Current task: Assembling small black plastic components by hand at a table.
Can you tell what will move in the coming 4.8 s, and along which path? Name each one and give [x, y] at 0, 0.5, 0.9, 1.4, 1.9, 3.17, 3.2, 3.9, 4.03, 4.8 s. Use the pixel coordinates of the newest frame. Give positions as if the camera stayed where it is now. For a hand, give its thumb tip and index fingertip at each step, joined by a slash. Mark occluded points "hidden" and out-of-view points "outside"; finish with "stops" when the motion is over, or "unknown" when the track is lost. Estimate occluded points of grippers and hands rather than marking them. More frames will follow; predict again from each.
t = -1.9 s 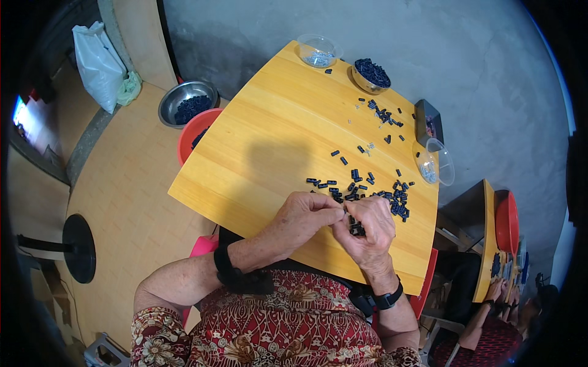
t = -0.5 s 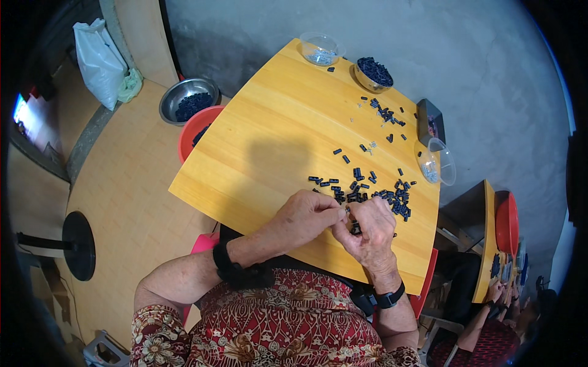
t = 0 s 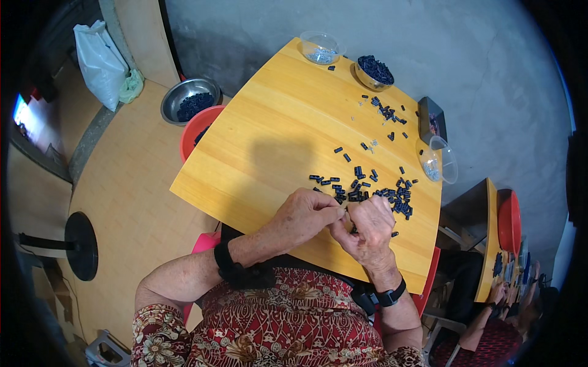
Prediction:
small black plastic assembly: [346, 210] [350, 208] [346, 195] [205, 91] hidden hidden hidden hidden hidden hidden
left hand: [337, 214]/[337, 222] [343, 203]/[348, 212] [339, 196]/[342, 190] [210, 94]/[208, 88] [265, 124]/[268, 117] [335, 202]/[337, 204] [335, 202]/[337, 204] [334, 202]/[339, 200] [333, 202]/[339, 200] [331, 213]/[335, 210]
right hand: [340, 217]/[351, 222] [343, 211]/[354, 208] [340, 211]/[351, 192] [344, 208]/[348, 199] [356, 205]/[358, 198] [346, 209]/[348, 198] [346, 210]/[348, 198] [345, 208]/[352, 204] [344, 209]/[351, 205] [374, 176]/[376, 171]

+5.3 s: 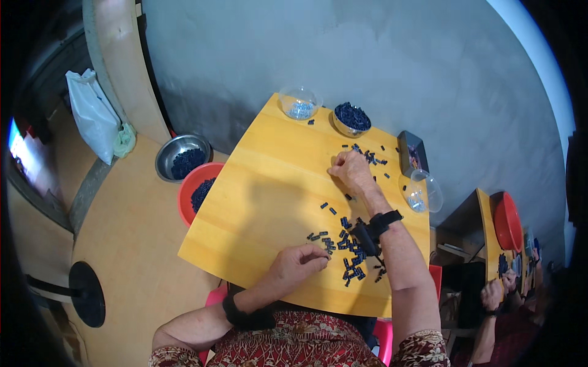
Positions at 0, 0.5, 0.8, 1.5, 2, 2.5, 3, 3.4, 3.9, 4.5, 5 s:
small black plastic piece: [328, 258] [326, 256] [324, 254] [381, 272] [394, 274] [395, 276] [391, 280] [389, 285] [387, 279] [388, 274] [382, 276]
tiny metal spring: hidden hidden hidden [401, 274] [404, 274] [400, 279] [393, 281] [391, 284] [391, 279] [390, 273] hidden
left hand: [324, 263]/[325, 259] [324, 261]/[324, 258] [322, 259]/[324, 256] [373, 278]/[377, 269] [387, 281]/[393, 272] [387, 281]/[393, 270] [382, 281]/[386, 274] [383, 287]/[386, 279] [383, 283]/[385, 276] [384, 279]/[386, 278] [376, 277]/[375, 268]
right hand: [335, 169]/[337, 168] [339, 177]/[339, 178] [355, 217]/[356, 218] [403, 277]/[407, 271] [407, 280]/[413, 273] [401, 284]/[407, 283] [395, 286]/[400, 283] [393, 288]/[397, 285] [392, 279]/[395, 276] [394, 274]/[395, 273] [389, 283]/[393, 282]

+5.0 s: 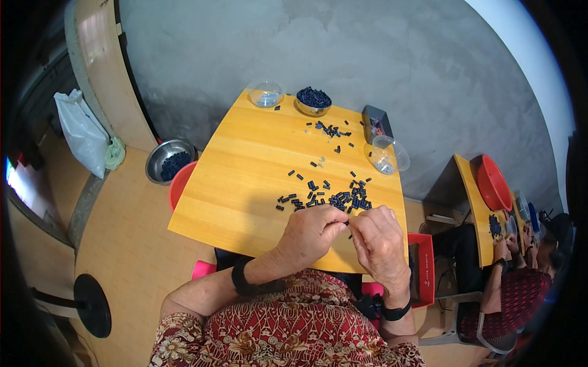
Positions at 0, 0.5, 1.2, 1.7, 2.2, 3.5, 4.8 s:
small black plastic piece: [347, 223] [345, 212] [343, 213] [342, 213] [326, 186] [325, 190] [333, 204]
small black plastic shell: hidden hidden hidden hidden hidden [328, 232] [342, 209]
left hand: [343, 225]/[342, 218] [339, 214]/[344, 212] [337, 215]/[342, 217] [338, 214]/[343, 216] [323, 192]/[327, 192] [322, 193]/[326, 195] [330, 205]/[335, 207]
right hand: [355, 228]/[357, 225] [352, 220]/[356, 208] [344, 221]/[349, 210] [342, 222]/[348, 213] [368, 212]/[374, 201] [337, 234]/[338, 230] [345, 216]/[346, 207]

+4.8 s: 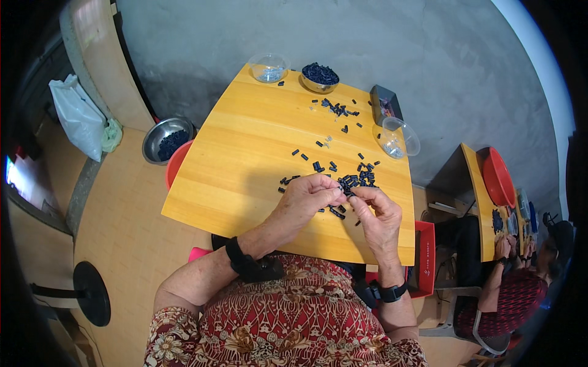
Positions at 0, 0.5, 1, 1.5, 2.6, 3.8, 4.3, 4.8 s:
small black plastic piece: [341, 189] [351, 199] [356, 202] [356, 205] [354, 205] [351, 200] stops
small black plastic shell: [350, 195] [362, 196] [365, 200] [361, 201] [359, 202] [352, 199] stops
left hand: [338, 190]/[343, 191] [348, 201]/[351, 202] [351, 206]/[355, 204] [350, 206]/[355, 207] [350, 207]/[353, 208] [347, 205]/[351, 205] stops
right hand: [352, 202]/[354, 193] [364, 202]/[365, 190] [366, 204]/[367, 193] [364, 204]/[363, 194] [361, 203]/[359, 195] [349, 209]/[357, 193] [345, 208]/[358, 193] [356, 204]/[358, 196]

